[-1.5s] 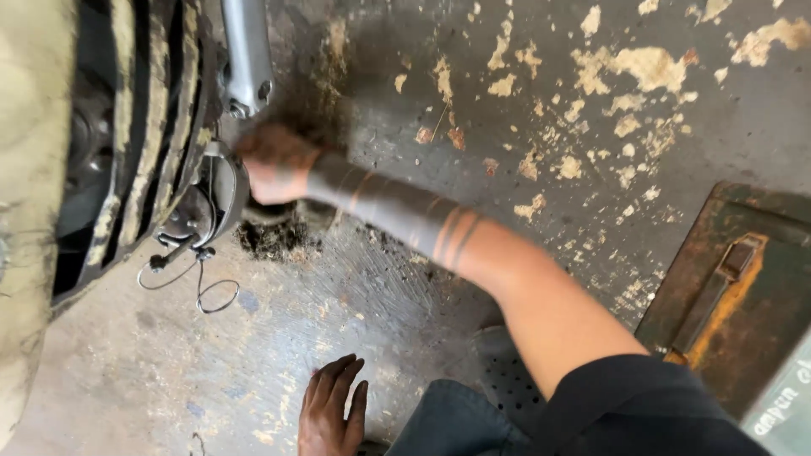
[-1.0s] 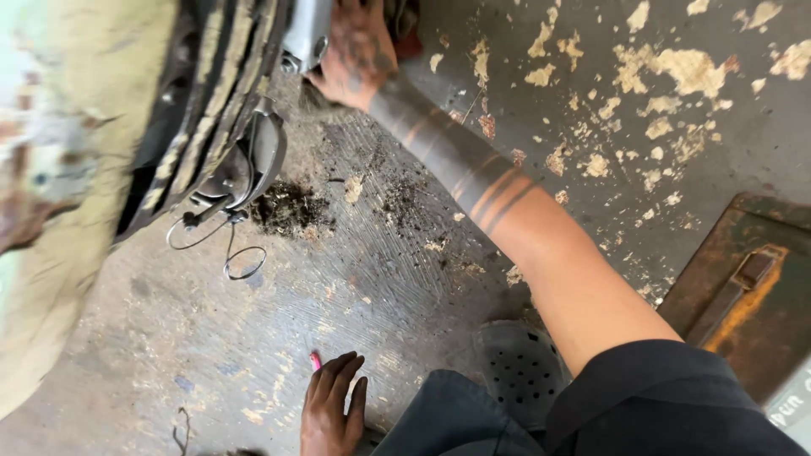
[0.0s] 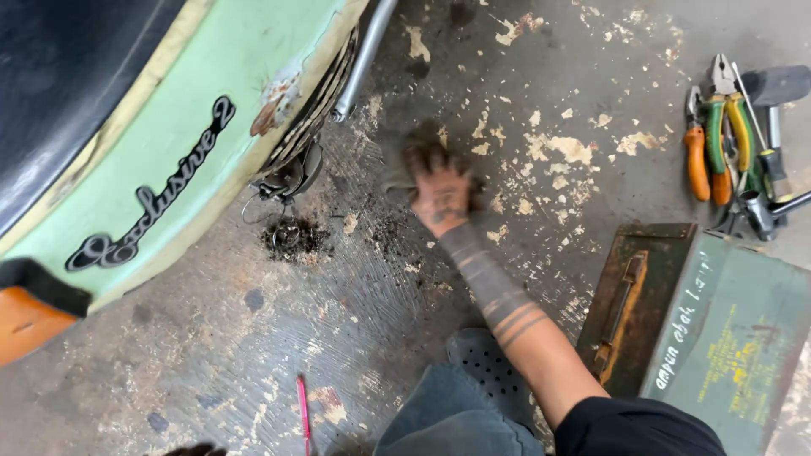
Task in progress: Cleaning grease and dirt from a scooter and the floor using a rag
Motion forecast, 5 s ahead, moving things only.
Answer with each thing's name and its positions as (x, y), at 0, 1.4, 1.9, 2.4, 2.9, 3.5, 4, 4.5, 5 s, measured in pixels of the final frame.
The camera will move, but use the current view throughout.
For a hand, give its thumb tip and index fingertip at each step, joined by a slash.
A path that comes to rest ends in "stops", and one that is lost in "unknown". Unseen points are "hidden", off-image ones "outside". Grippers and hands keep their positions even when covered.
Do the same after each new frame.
olive-green rag: (424, 171) (479, 142) (461, 148) (392, 188) (584, 132) (383, 176) (541, 152) (389, 190) (518, 280)
right hand: (418, 192)/(416, 148) (476, 170)/(475, 118) (462, 167)/(458, 131) (415, 201)/(399, 162) (575, 163)/(601, 116) (396, 175)/(388, 161) (530, 183)/(553, 134) (404, 206)/(396, 168) (529, 280)/(494, 279)

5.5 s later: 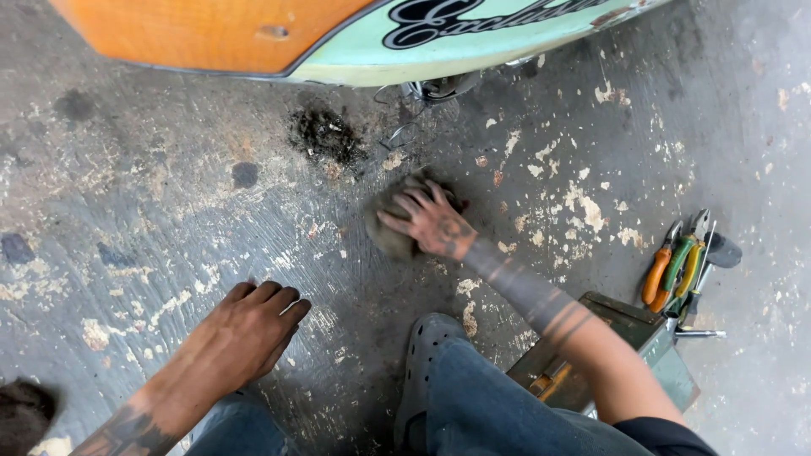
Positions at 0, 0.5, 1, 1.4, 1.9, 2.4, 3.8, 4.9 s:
olive-green rag: (403, 218) (498, 285) (377, 210) (475, 256) (425, 219) (481, 261) (493, 167) (439, 136)
left hand: (294, 325)/(304, 303) (288, 323)/(297, 302) (276, 327)/(281, 317) (265, 329)/(269, 324) (271, 330)/(275, 324) (272, 336)/(283, 309) (272, 336)/(282, 310) (280, 340)/(289, 310)
right hand: (414, 229)/(381, 215) (508, 296)/(476, 283) (380, 218)/(351, 209) (491, 291)/(453, 251) (422, 224)/(398, 204) (490, 270)/(467, 243) (477, 182)/(516, 154) (437, 149)/(460, 121)

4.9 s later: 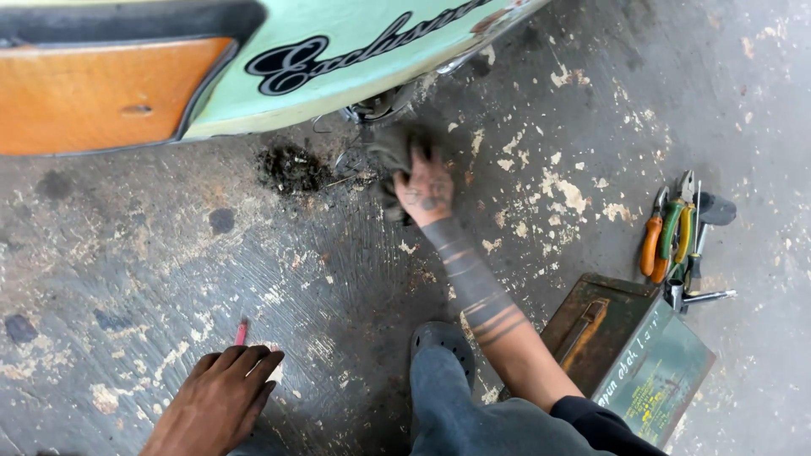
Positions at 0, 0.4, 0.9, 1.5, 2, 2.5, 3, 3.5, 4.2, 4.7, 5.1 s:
olive-green rag: (403, 158) (588, 163) (422, 175) (623, 127) (416, 103) (591, 174) (397, 163) (520, 198) (472, 196) (358, 220) (435, 262)
left hand: (269, 385)/(276, 354) (262, 379)/(268, 349) (262, 376)/(268, 345) (242, 375)/(246, 351) (252, 386)/(257, 356) (254, 388)/(257, 358) (260, 399)/(263, 365) (251, 407)/(254, 372) (254, 405)/(259, 370) (251, 407)/(256, 373) (244, 405)/(251, 371)
right hand: (403, 172)/(421, 141) (581, 175)/(612, 151) (445, 178)/(439, 153) (593, 135)/(637, 121) (396, 107)/(405, 89) (570, 179)/(605, 166) (377, 182)/(401, 142) (490, 212)/(529, 189) (467, 210)/(483, 183) (349, 244)/(367, 207) (445, 291)/(431, 258)

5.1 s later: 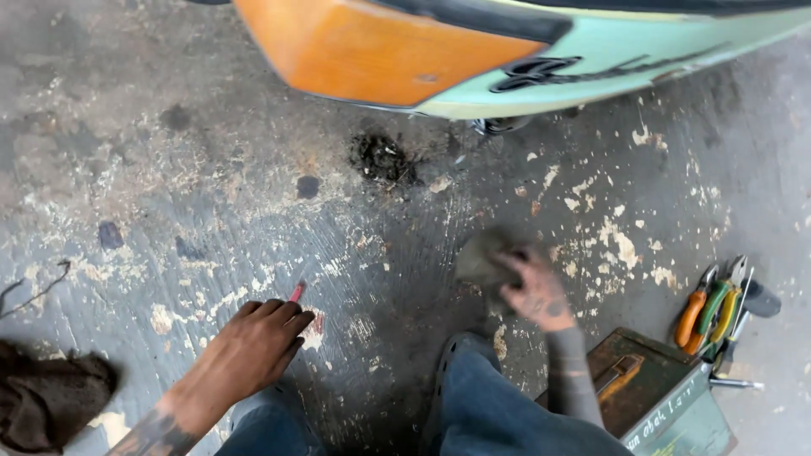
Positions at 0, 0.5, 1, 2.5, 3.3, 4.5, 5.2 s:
olive-green rag: (492, 260) (400, 215) (381, 250) (275, 270) (317, 242) (64, 239) (247, 143)
red toothbrush: (298, 293) (298, 293) (298, 293) (298, 293) (290, 243) (181, 309) (181, 309)
left hand: (296, 342)/(307, 314) (300, 340)/(312, 314) (305, 334)/(311, 309) (285, 350)/(284, 319) (286, 248)/(290, 238) (73, 319)/(39, 309) (64, 310)/(34, 304)
right hand: (496, 289)/(488, 255) (407, 239)/(400, 212) (381, 271)/(367, 239) (278, 269)/(248, 256) (329, 235)/(314, 205) (107, 238)/(60, 216) (283, 161)/(267, 115)

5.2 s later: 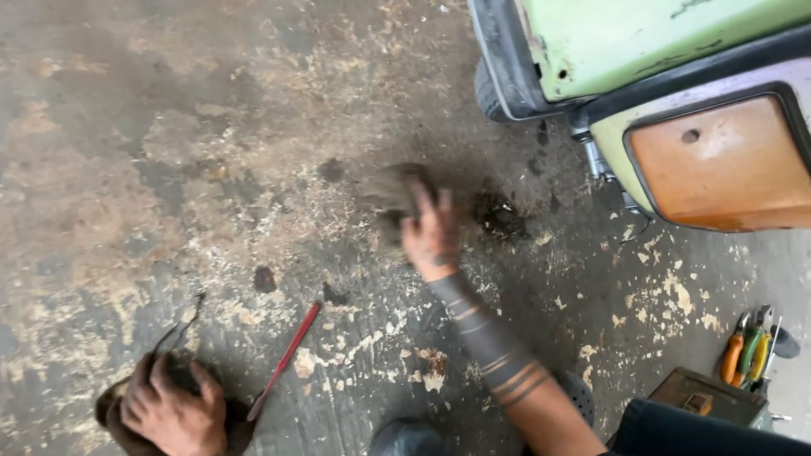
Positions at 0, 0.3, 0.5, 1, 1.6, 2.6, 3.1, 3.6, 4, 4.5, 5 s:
olive-green rag: (399, 200) (364, 212) (458, 224) (501, 279) (553, 316) (461, 315) (463, 314) (465, 311) (442, 312) (524, 349) (432, 343)
red toothbrush: (286, 358) (286, 358) (286, 358) (286, 358) (286, 358) (286, 358) (286, 358) (286, 358) (308, 326) (455, 338) (548, 299)
left hand: (193, 360)/(162, 356) (190, 356)/(165, 349) (189, 357)/(168, 351) (362, 321)/(352, 303) (521, 303)/(502, 286) (423, 337)/(407, 311) (427, 325)/(422, 286) (362, 309)/(349, 277) (300, 342)/(301, 322) (447, 356)/(442, 339) (417, 370)/(428, 322)
right hand: (409, 214)/(409, 175) (377, 220)/(362, 190) (446, 236)/(446, 205) (491, 300)/(480, 270) (558, 289)/(559, 273) (529, 337)/(510, 312) (671, 340)/(656, 317) (524, 336)/(528, 297) (467, 343)/(450, 315) (506, 357)/(507, 304) (553, 308)/(553, 308)

